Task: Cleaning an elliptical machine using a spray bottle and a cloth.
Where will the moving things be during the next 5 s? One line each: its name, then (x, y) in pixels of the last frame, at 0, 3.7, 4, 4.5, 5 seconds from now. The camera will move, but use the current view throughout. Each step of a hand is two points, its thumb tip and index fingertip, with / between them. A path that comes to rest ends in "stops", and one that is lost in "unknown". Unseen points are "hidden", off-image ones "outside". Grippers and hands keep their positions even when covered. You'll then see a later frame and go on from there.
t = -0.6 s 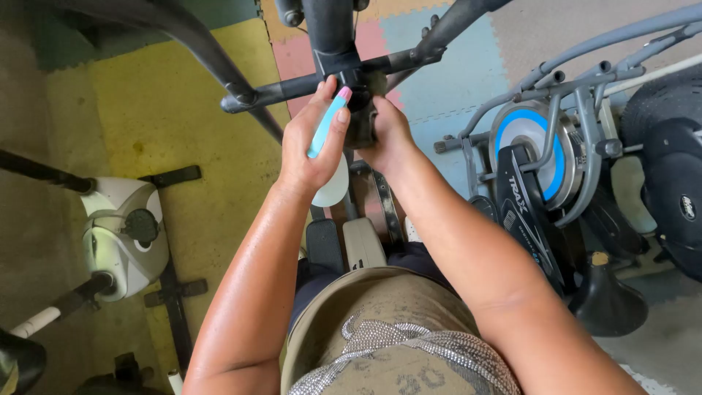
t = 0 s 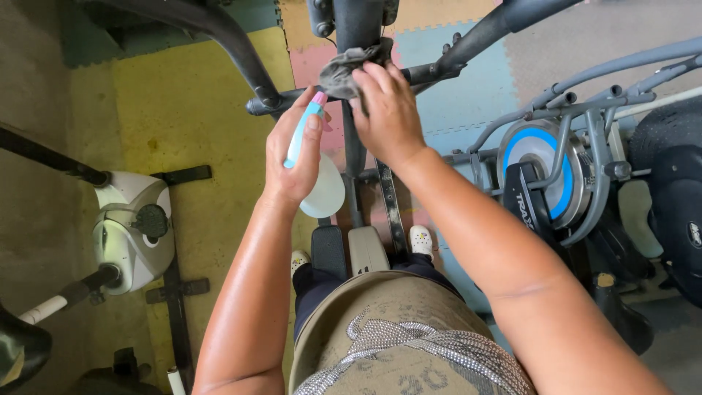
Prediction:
white spray bottle with blue and pink trigger: (318, 170) (235, 172) (236, 170) (247, 164) (205, 153)
gray cleaning cloth: (349, 69) (172, 6) (204, 6) outside outside
left hand: (317, 118)/(322, 103) (190, 113)/(216, 109) (199, 108)/(222, 106) (215, 100)/(238, 99) (152, 73)/(184, 63)
right hand: (355, 99)/(357, 74) (210, 23)/outside outside (220, 26)/outside outside

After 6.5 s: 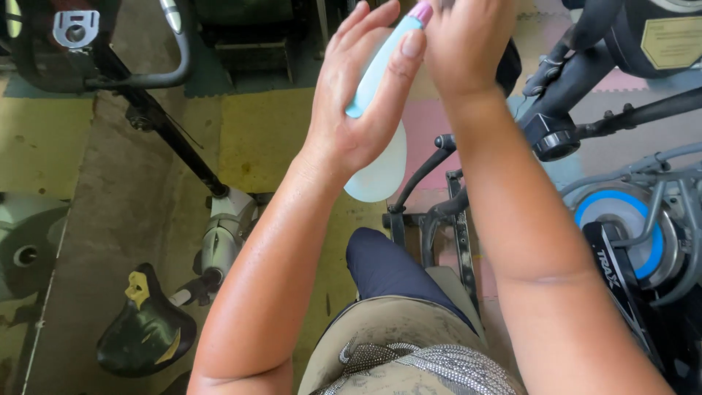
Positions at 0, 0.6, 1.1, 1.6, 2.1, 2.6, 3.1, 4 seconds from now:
white spray bottle with blue and pink trigger: (380, 134) (335, 126) (316, 116) (302, 119) (279, 169) (282, 175) (318, 142) (445, 23)
gray cleaning cloth: outside outside (444, 65) outside (466, 91) outside outside outside
left hand: (412, 50)/(411, 35) (359, 41)/(380, 23) (340, 32)/(378, 14) (346, 12)/(367, 34) (368, 85)/(345, 110) (348, 62)/(347, 90) outside/(403, 11) outside
right hand: outside/(458, 1) outside (429, 74)/(470, 20) outside (410, 101)/(476, 63) outside outside outside

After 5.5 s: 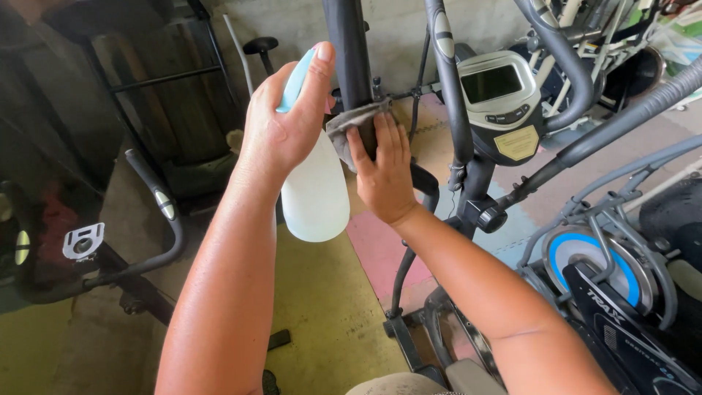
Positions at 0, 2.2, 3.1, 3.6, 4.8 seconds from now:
white spray bottle with blue and pink trigger: (314, 170) (251, 139) (234, 129) (227, 123) (240, 136)
gray cleaning cloth: (353, 127) hidden (400, 63) hidden (438, 97)
left hand: (327, 50)/(324, 98) (236, 26)/(271, 60) (212, 20)/(260, 74) (191, 7)/(247, 68) (213, 23)/(274, 87)
right hand: (362, 154)/(352, 127) outside/(320, 11) (379, 67)/(403, 37) outside (390, 21)/outside

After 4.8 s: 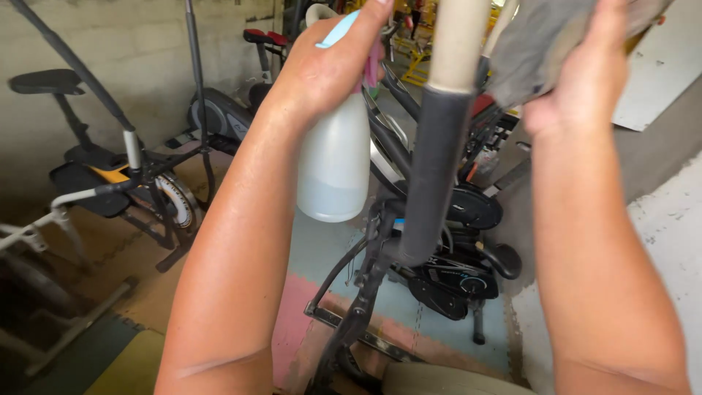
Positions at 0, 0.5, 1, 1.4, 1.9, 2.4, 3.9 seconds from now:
white spray bottle with blue and pink trigger: (336, 137) (437, 169) (502, 225) (464, 223) (393, 286) (352, 278) (363, 205)
gray cleaning cloth: (543, 46) (597, 82) (698, 149) outside (635, 242) outside (486, 326)
left hand: (382, 3)/(374, 73) outside/(550, 89) (689, 87)/(694, 153) (580, 138)/(573, 177) (494, 240)/(480, 277) (424, 240)/(419, 273) (405, 185)/(414, 209)

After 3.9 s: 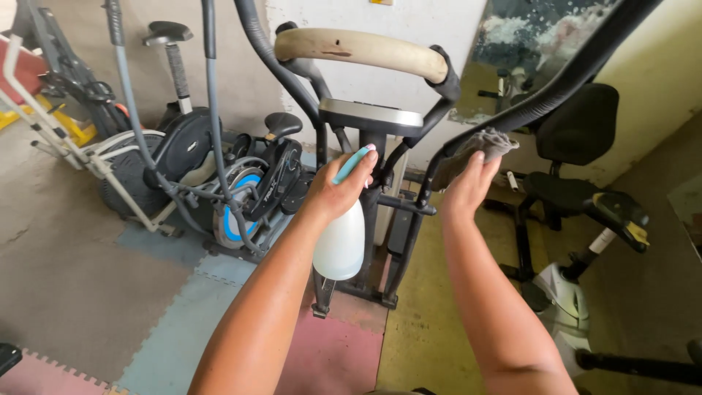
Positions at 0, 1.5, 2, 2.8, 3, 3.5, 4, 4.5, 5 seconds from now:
white spray bottle with blue and pink trigger: (341, 227) (307, 197) (231, 148) (293, 136) (279, 136) (255, 152) (248, 155) (249, 150) (265, 154)
gray cleaning cloth: (474, 154) (435, 144) (283, 97) (342, 99) (360, 101) (379, 84) (324, 94) (356, 110) (359, 103)
left hand: (374, 151)/(372, 164) (321, 132)/(329, 155) (243, 94)/(259, 111) (298, 85)/(308, 68) (271, 91)/(282, 80) (263, 104)/(279, 106) (252, 106)/(275, 108) (255, 97)/(281, 113) (273, 103)/(290, 126)
right hand: (476, 151)/(492, 134) (442, 142)/(426, 121) (289, 97)/(296, 81) (353, 88)/(358, 71) (305, 101)/(311, 85) (347, 112)/(320, 89) (283, 118)/(278, 87) (364, 106)/(376, 78) (361, 113)/(362, 82)

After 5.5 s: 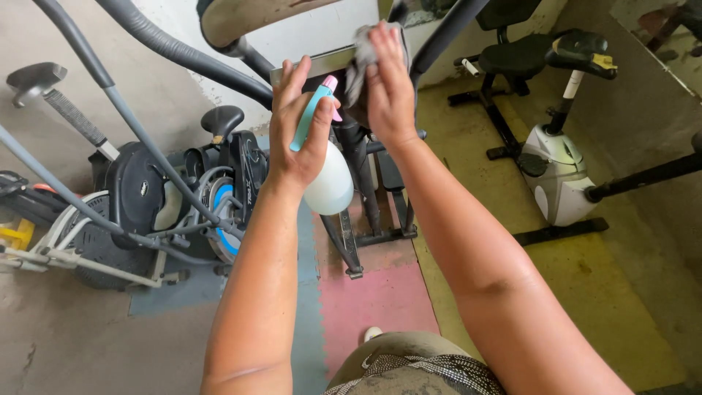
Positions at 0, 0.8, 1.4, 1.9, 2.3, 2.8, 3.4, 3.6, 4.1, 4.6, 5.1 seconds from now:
white spray bottle with blue and pink trigger: (325, 165) (391, 183) (388, 187) (370, 196) (352, 195) (348, 183) (385, 152) (387, 145) stops
gray cleaning cloth: (367, 60) (392, 103) (385, 105) (379, 107) (385, 113) (381, 110) (392, 18) (396, 28) (406, 25) (452, 31) (397, 10)
left hand: (327, 101)/(336, 110) (403, 137)/(399, 129) (404, 143)/(398, 138) (384, 152)/(379, 149) (365, 149)/(363, 142) (366, 138)/(364, 130) (401, 107)/(396, 98) (404, 100)/(401, 93) (405, 93)/(401, 82) (404, 100)/(398, 95) (406, 95)/(398, 97)
right hand: (374, 68)/(371, 34) (392, 85)/(396, 69) (410, 35)/(419, 25) (392, 96)/(391, 87) (380, 122)/(379, 112) (379, 129)/(376, 120) (388, 29)/(389, 25) (380, 22)/(381, 16) (400, 50)/(399, 37) (442, 34)/(461, 20) (405, 66)/(387, 31)

